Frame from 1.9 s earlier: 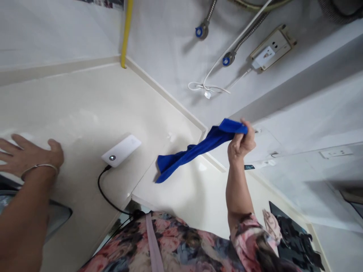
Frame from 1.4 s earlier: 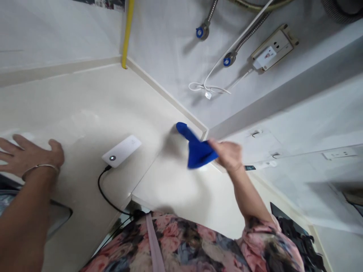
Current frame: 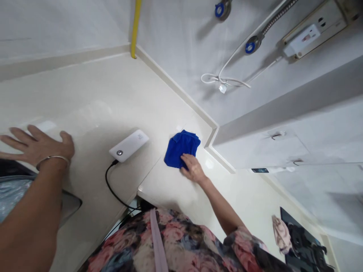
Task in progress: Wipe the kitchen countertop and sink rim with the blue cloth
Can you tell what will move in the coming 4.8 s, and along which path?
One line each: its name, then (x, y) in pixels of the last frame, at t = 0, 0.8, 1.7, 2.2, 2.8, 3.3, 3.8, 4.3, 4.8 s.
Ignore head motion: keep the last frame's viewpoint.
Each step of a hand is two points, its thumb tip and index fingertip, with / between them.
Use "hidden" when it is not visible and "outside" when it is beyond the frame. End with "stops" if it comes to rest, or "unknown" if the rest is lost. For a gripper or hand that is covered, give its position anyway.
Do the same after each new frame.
blue cloth: (181, 149) (186, 160) (185, 157) (198, 133) (176, 155) (192, 150) (178, 115) (133, 95) (58, 113)
right hand: (183, 168)/(180, 157) (203, 180)/(195, 170) (181, 153)/(185, 142) (199, 127)/(206, 124) (169, 152)/(170, 139) (191, 143)/(195, 136) (176, 107)/(185, 106) (123, 87)/(129, 78) (36, 118)/(15, 103)

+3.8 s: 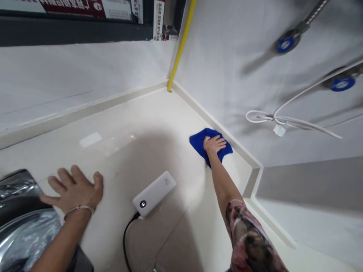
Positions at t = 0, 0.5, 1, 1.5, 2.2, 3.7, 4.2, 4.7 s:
blue cloth: (210, 145) (167, 125) (103, 148) (148, 123) (76, 152) (156, 140) (199, 169) outside
left hand: (97, 173)/(74, 167) (95, 175)/(74, 170) (95, 179)/(75, 173) (97, 180)/(77, 172) (100, 180)/(80, 175) (97, 176)/(74, 169) (97, 175)/(74, 168) (102, 172)/(76, 166)
right hand: (210, 137)/(219, 136) (159, 119)/(165, 109) (85, 154)/(75, 141) (139, 117)/(145, 108) (55, 159)/(45, 149) (148, 138)/(144, 127) (192, 167)/(189, 155) (224, 268)/(225, 245)

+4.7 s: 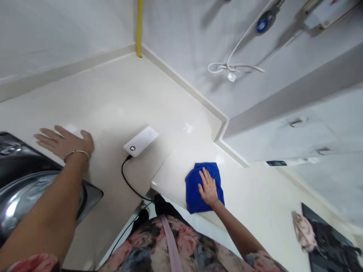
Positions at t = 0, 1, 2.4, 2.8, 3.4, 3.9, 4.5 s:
blue cloth: (204, 187) (181, 147) (188, 151) (194, 131) (199, 118) (185, 145) (172, 168)
right hand: (200, 185)/(200, 171) (177, 141)/(181, 131) (184, 146)/(185, 135) (191, 127)/(193, 119) (197, 114)/(200, 109) (181, 140)/(184, 131) (158, 185)/(153, 173)

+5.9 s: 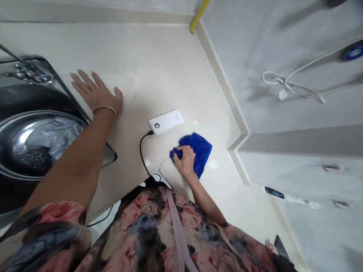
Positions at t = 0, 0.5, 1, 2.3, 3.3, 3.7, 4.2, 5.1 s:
blue cloth: (194, 153) (191, 157) (190, 158) (195, 154) (204, 150) (205, 150) (205, 149) (207, 148)
left hand: (118, 91)/(93, 72) (119, 91)/(93, 73) (119, 92)/(93, 73) (119, 92)/(92, 72) (116, 91)/(91, 72) (118, 92)/(92, 73) (117, 91)/(92, 72) (193, 146)/(200, 147)
right hand: (176, 153)/(177, 150) (174, 154)/(174, 152) (170, 160)/(171, 159) (179, 152)/(180, 152) (201, 134)/(202, 135) (203, 132)/(204, 134) (202, 134)/(204, 134) (200, 133)/(202, 132)

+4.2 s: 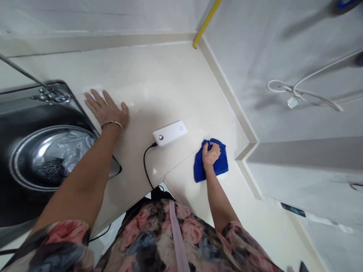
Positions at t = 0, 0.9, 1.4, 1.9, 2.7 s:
blue cloth: (210, 159) (213, 158) (219, 172) (214, 168) (211, 174)
left hand: (124, 106)/(102, 91) (197, 159)/(205, 159) (206, 188)/(212, 188) (210, 180)/(214, 171) (218, 184)/(222, 173)
right hand: (207, 144)/(209, 144) (205, 143)/(207, 142) (223, 212)/(227, 202) (221, 232)/(229, 227) (218, 233)/(227, 227)

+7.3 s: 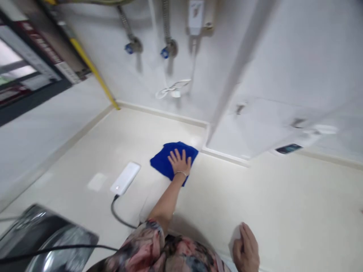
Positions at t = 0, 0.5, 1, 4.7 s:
blue cloth: (174, 160) (184, 145) (191, 136) hidden
left hand: (187, 158)/(182, 150) (196, 146)/(195, 140) (200, 140)/(200, 134) unknown

